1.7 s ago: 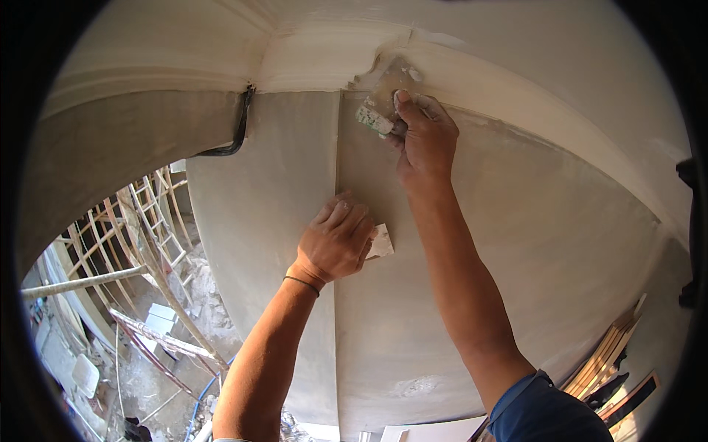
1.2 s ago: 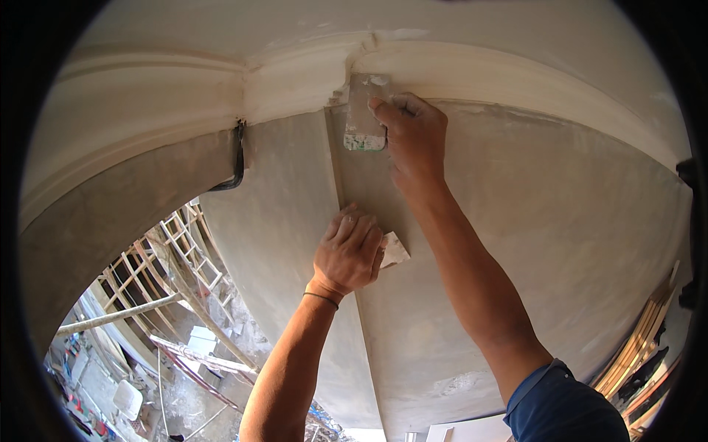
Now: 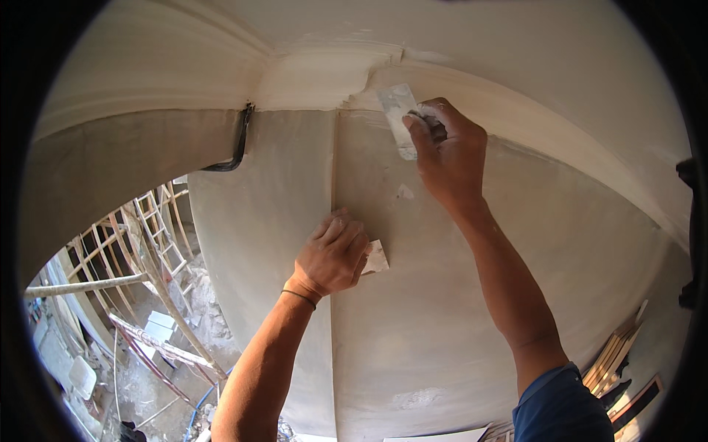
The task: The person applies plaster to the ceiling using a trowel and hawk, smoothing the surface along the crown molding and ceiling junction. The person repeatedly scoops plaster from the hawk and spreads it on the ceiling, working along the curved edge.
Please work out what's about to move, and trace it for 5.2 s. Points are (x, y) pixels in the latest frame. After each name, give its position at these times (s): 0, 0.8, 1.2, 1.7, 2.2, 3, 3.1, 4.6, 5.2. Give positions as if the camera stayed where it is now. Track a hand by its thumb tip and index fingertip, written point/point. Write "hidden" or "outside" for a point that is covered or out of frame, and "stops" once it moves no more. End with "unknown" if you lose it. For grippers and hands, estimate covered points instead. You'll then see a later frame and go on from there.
narrow metal scraper with green-edged grip: (403, 119) (403, 77) (411, 112) (394, 111) (378, 123) (363, 127) (362, 126) (375, 137) (368, 130)
right hand: (407, 123)/(414, 122) (416, 86)/(415, 85) (416, 103)/(418, 110) (401, 99)/(405, 104) (387, 105)/(394, 113) (370, 124)/(375, 125) (370, 123)/(375, 123) (382, 130)/(387, 136) (374, 123)/(378, 127)

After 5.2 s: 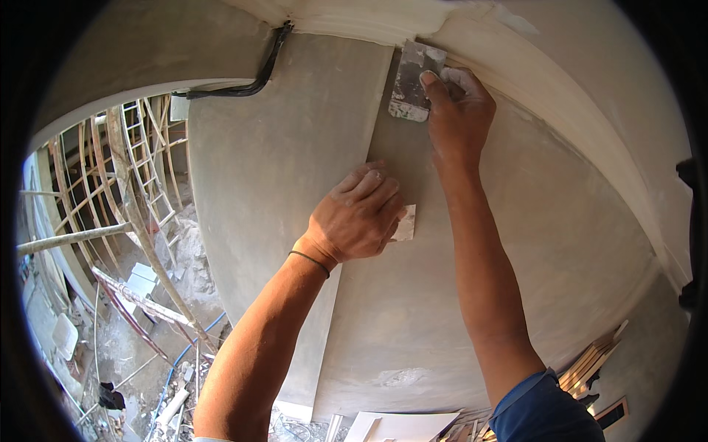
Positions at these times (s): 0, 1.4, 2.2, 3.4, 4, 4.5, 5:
right hand: (424, 75)/(428, 80) (426, 75)/(428, 79) (422, 77)/(424, 82) (426, 80)/(434, 91) (425, 72)/(430, 87) (424, 77)/(428, 87) (436, 79)/(440, 90)

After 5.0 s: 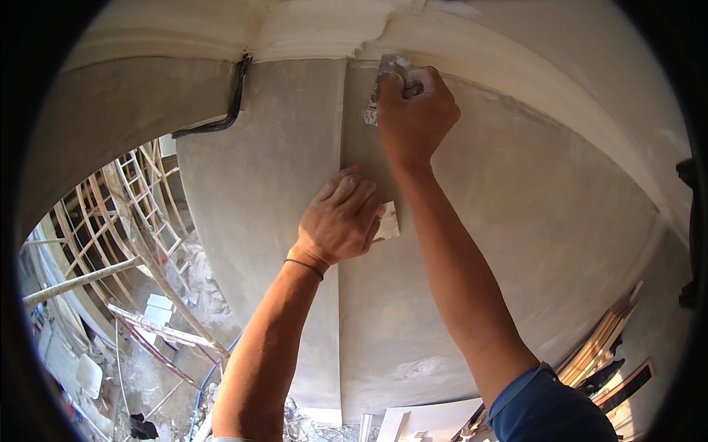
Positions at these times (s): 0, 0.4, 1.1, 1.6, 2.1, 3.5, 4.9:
narrow metal scraper with green-edged grip: (385, 88) (378, 88) (272, 78) (341, 83) (339, 76) (500, 378) (322, 90)
wide plaster-covered metal plate: (382, 222) (382, 222) (385, 224) (385, 225) (386, 224) (408, 327) hidden
left hand: (378, 211)/(374, 203) (376, 213)/(376, 202) (382, 212)/(383, 197) (380, 215)/(380, 199) (381, 213)/(382, 198) (395, 310)/(393, 320) outside
right hand: (395, 79)/(400, 88) (392, 81)/(398, 88) (282, 86)/(275, 81) (336, 88)/(330, 83) (337, 91)/(332, 86) (498, 362)/(495, 365) (316, 100)/(314, 101)

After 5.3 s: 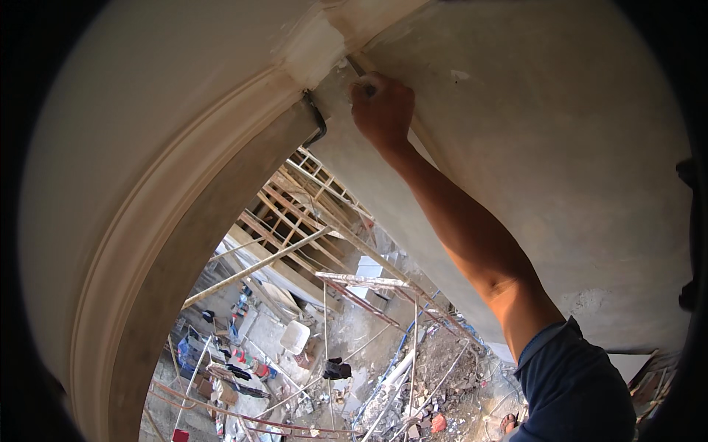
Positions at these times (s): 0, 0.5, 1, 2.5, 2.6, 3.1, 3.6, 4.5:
narrow metal scraper with green-edged grip: (361, 75) (363, 85) (356, 97) (380, 61) (378, 61) (376, 59) (438, 199) (571, 322)
left hand: outside/(370, 440) (365, 433)/(370, 430) (364, 420)/(369, 418) (363, 426)/(369, 424) (364, 427)/(370, 425) (370, 429)/(376, 428) (386, 422)/(393, 419) (502, 384)/(512, 383)
right hand: (352, 88)/(357, 87) (359, 88)/(362, 87) (358, 103)/(361, 97) (386, 67)/(389, 62) (383, 66)/(387, 60) (382, 66)/(381, 68) (440, 200)/(437, 191) (574, 325)/(568, 325)

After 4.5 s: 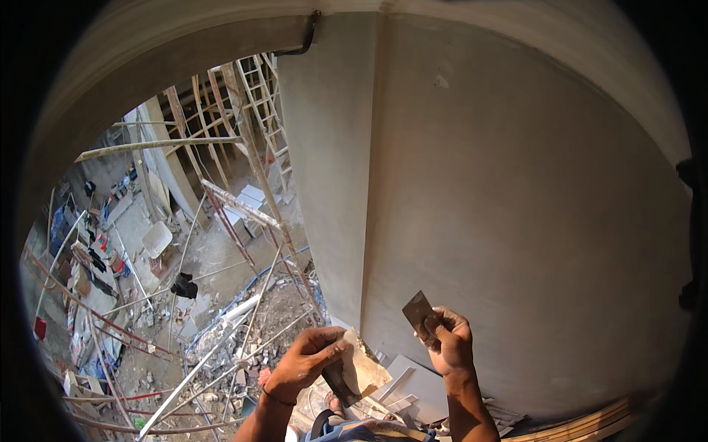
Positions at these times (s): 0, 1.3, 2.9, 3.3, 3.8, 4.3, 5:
narrow metal scraper with green-edged grip: (423, 318) (404, 6) (404, 6) (402, 6) (398, 14) (404, 12) (410, 22)
wide plaster-covered metal plate: (356, 370) (415, 144) stops
left hand: (345, 342)/(355, 347) (415, 133)/(403, 125) stops
right hand: (424, 323)/(419, 320) (424, 10)/(416, 6) (416, 6)/(408, 1) (414, 8)/(406, 2) (414, 18)/(402, 14) (420, 15)/(409, 9) (427, 27)/(418, 20)

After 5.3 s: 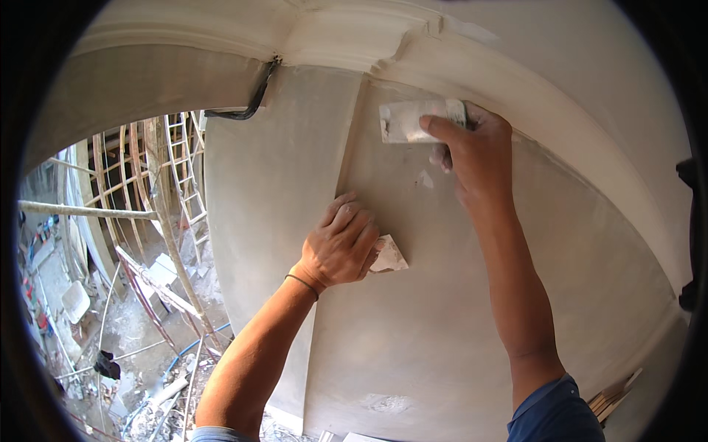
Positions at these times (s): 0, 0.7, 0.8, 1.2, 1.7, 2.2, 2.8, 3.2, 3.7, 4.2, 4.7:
narrow metal scraper with green-edged grip: (421, 122) (395, 96) (393, 95) (396, 101) (395, 104) (406, 113) (472, 229) (419, 369) outside outside outside
wide plaster-covered metal plate: (384, 255) (384, 254) (384, 255) (383, 255) (381, 255) (384, 256) (381, 255) (398, 427) outside outside outside
left hand: (378, 241)/(370, 233) (376, 237)/(368, 230) (377, 236)/(368, 228) (375, 237)/(367, 231) (377, 237)/(366, 231) (375, 237)/(366, 231) (367, 238)/(363, 228) (357, 410)/(377, 408) outside outside outside
right hand: (425, 123)/(431, 125) (395, 94)/(391, 110) (389, 95)/(385, 113) (396, 100)/(391, 119) (394, 100)/(386, 114) (407, 109)/(400, 125) (487, 233)/(479, 231) (424, 388)/(418, 379) outside outside outside

